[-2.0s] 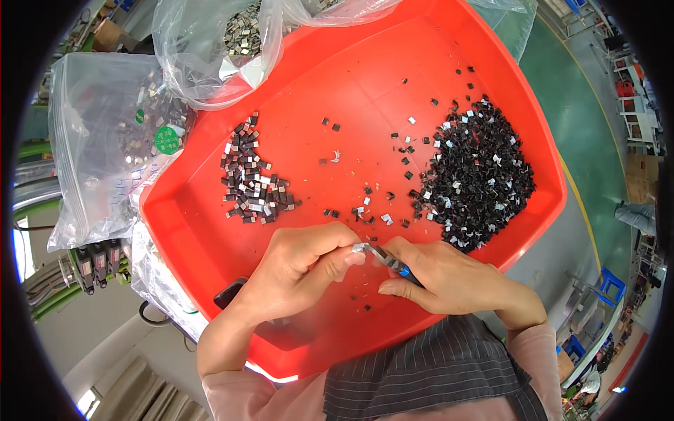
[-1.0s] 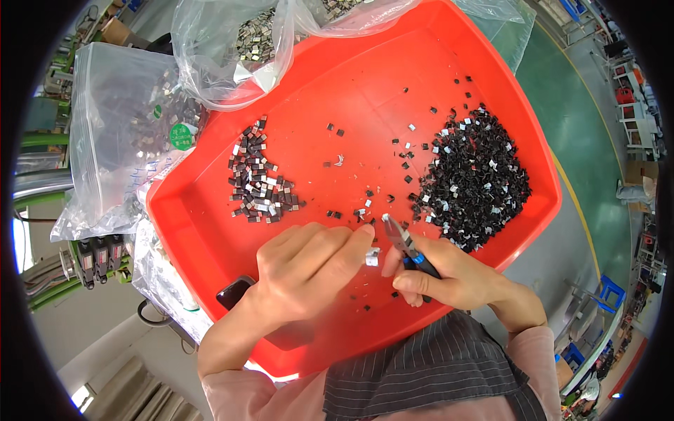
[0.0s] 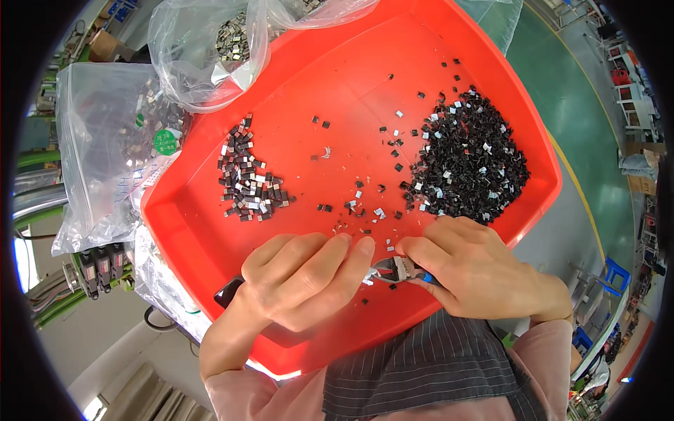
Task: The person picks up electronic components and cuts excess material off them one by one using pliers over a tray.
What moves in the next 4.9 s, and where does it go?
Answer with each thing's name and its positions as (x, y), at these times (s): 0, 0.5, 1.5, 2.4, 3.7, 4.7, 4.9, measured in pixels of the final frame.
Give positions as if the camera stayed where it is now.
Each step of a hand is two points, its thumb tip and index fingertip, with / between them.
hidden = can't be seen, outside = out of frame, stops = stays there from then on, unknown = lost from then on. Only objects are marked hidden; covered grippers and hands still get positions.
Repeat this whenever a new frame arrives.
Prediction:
blue-and-black cutting pliers: (423, 274) (423, 280) (436, 255) (568, 395) (467, 236) (403, 244) (402, 243)
left hand: (341, 252)/(364, 241) (336, 261)/(360, 252) (354, 262)/(370, 246) (351, 247)/(378, 243) (277, 181)/(278, 173) (345, 235)/(346, 217) (353, 238)/(356, 217)
right hand: (423, 274)/(412, 254) (430, 275)/(419, 260) (422, 271)/(430, 248) outside (447, 259)/(426, 227) (375, 257)/(370, 210) (375, 259)/(368, 214)

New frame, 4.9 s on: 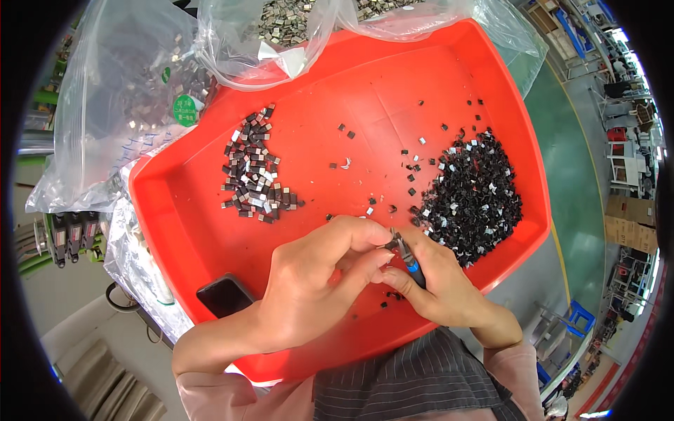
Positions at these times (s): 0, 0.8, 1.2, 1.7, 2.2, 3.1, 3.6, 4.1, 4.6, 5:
blue-and-black cutting pliers: (412, 265) (410, 265) (411, 268) (422, 257) (403, 273) (401, 272) (406, 278) (407, 277) (404, 283) (413, 282)
small black-and-silver component: (390, 244) (390, 245) (393, 242) (385, 242) (383, 240) (382, 242) (382, 249) (385, 249) (375, 260) (388, 259)
left hand: (371, 255)/(381, 235) (377, 253)/(384, 237) (379, 252)/(383, 238) (372, 236)/(375, 230) (373, 242)/(370, 230) (371, 244)/(372, 234) (372, 254)/(375, 243) (365, 252)/(378, 239) (362, 261)/(370, 257) (376, 260)/(373, 248)
right hand: (382, 277)/(383, 232) (381, 275)/(385, 236) (381, 276)/(387, 252) (392, 265)/(389, 247) (376, 286)/(376, 266) (376, 284)/(378, 267) (379, 296)/(382, 280) (382, 295)/(384, 274) (383, 296)/(388, 272) (388, 301)/(389, 281)

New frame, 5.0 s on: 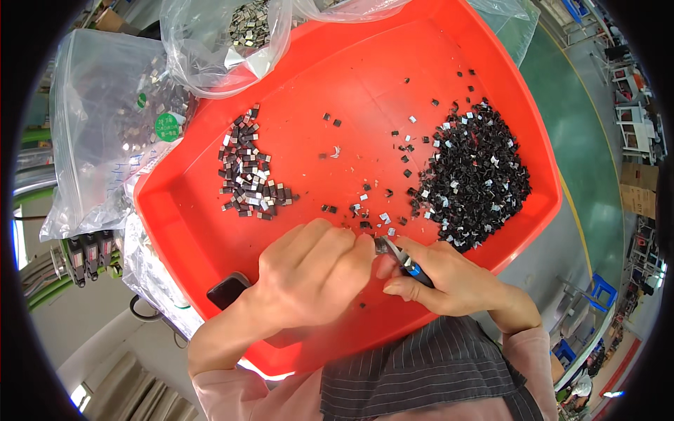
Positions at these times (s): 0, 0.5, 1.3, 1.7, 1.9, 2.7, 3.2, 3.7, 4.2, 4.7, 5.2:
blue-and-black cutting pliers: (412, 268) (407, 271) (413, 250) (412, 253) (412, 253) (405, 268) (409, 256) (406, 271) (403, 271) (399, 270) (405, 275)
small black-and-silver component: (379, 246) (376, 254) (362, 240) (362, 241) (361, 242) (360, 244) (354, 242) (355, 244) (356, 241) (360, 236) (360, 249)
left hand: (368, 248)/(361, 237) (366, 242)/(392, 223) (353, 248)/(372, 214) (354, 251)/(371, 212) (346, 247)/(367, 213) (341, 252)/(368, 216) (342, 251)/(360, 221) (345, 253)/(353, 224) (346, 247)/(352, 227) (352, 245)/(362, 230) (358, 251)/(361, 238)
right hand: (386, 290)/(388, 268) (380, 289)/(384, 259) (414, 249)/(398, 211) (424, 258)/(405, 217) (421, 255)/(404, 221) (385, 281)/(394, 252) (417, 257)/(407, 230) (393, 280)/(402, 259) (381, 292)/(376, 268) (376, 288)/(380, 263) (381, 301)/(383, 277)

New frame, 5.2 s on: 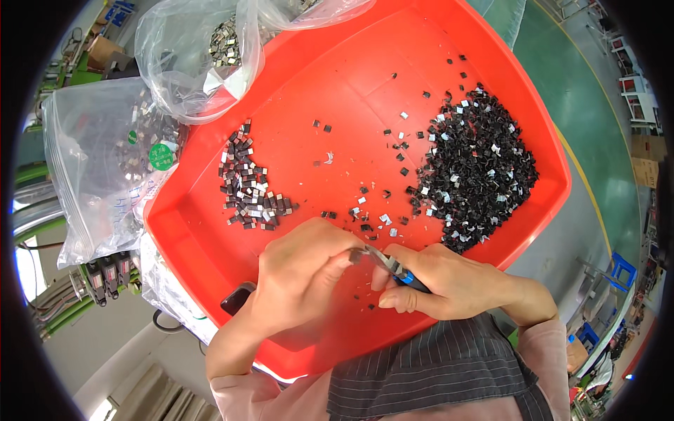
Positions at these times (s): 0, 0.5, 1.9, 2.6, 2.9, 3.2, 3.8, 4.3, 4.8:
blue-and-black cutting pliers: (405, 277) (403, 277) (408, 272) (409, 273) (418, 268) (418, 267) (415, 249) stops
small black-and-silver component: (356, 255) (353, 259) (367, 252) (362, 248) (353, 244) (363, 242) (359, 249) stops
left hand: (354, 257)/(355, 245) (349, 261)/(355, 254) (358, 259)/(369, 224) (347, 254)/(363, 228) (335, 241)/(355, 232) (352, 258)/(364, 226) (346, 257)/(356, 232) stops
right hand: (380, 306)/(384, 280) (382, 301)/(387, 275) (382, 291)/(385, 270) (386, 293)/(391, 270) (395, 290)/(397, 278) (391, 286)/(390, 267) (417, 249)/(394, 216) (412, 251)/(394, 220) (413, 244)/(396, 213)

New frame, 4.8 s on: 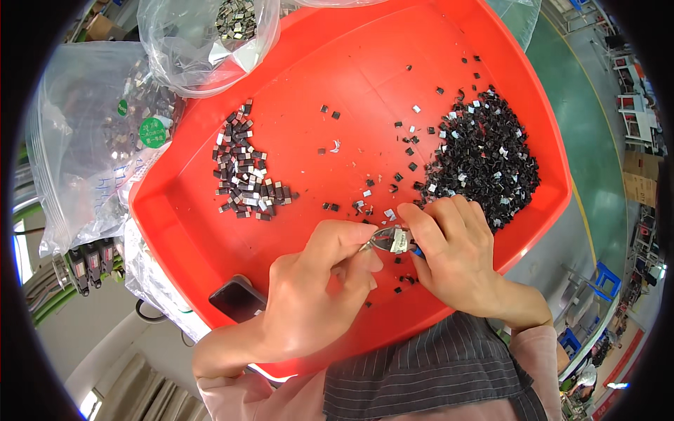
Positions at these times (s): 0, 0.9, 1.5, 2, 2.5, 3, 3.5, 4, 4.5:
blue-and-black cutting pliers: (417, 245) (418, 248) (429, 242) (435, 248) (430, 253) (431, 252) (428, 249) (432, 251) (444, 248)
small black-and-silver component: (365, 245) (367, 248) (371, 243) (375, 247) (375, 244) (358, 210) hidden hidden hidden
left hand: (354, 252)/(366, 232) (356, 257)/(366, 236) (355, 250)/(365, 224) (359, 255)/(364, 235) (358, 252)/(361, 232) (335, 222)/(334, 212) (200, 23)/(202, 14) (249, 72)/(249, 67) (288, 198)/(289, 186)
right hand: (417, 241)/(405, 209) (418, 241)/(407, 217) (398, 255)/(391, 227) (404, 254)/(406, 221) (402, 258)/(403, 225) (407, 254)/(404, 227) (405, 255)/(404, 225) (412, 251)/(406, 227) (418, 243)/(409, 225)

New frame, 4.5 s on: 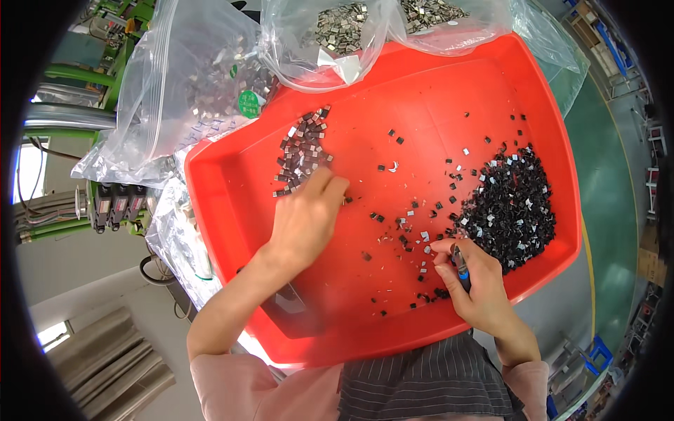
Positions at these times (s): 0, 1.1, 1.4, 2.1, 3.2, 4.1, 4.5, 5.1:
blue-and-black cutting pliers: (463, 274) (446, 270) (448, 270) (448, 268) (450, 272) (440, 274) (441, 276) (439, 288)
small black-and-silver component: hidden (430, 239) (435, 245) (435, 244) (437, 243) (431, 239) (431, 242) (421, 258)
left hand: (337, 201)/(342, 191) (415, 246)/(424, 230) (414, 250)/(426, 235) (414, 250)/(429, 237) (423, 248)/(430, 234) (419, 242)/(426, 232) (420, 243)/(426, 235) (410, 260)/(411, 246)
right hand: (442, 265)/(439, 247) (419, 273)/(430, 241) (419, 274)/(430, 239) (420, 271)/(431, 235) (422, 272)/(436, 258) (413, 282)/(424, 267) (415, 282)/(425, 267) (413, 299)/(420, 279)

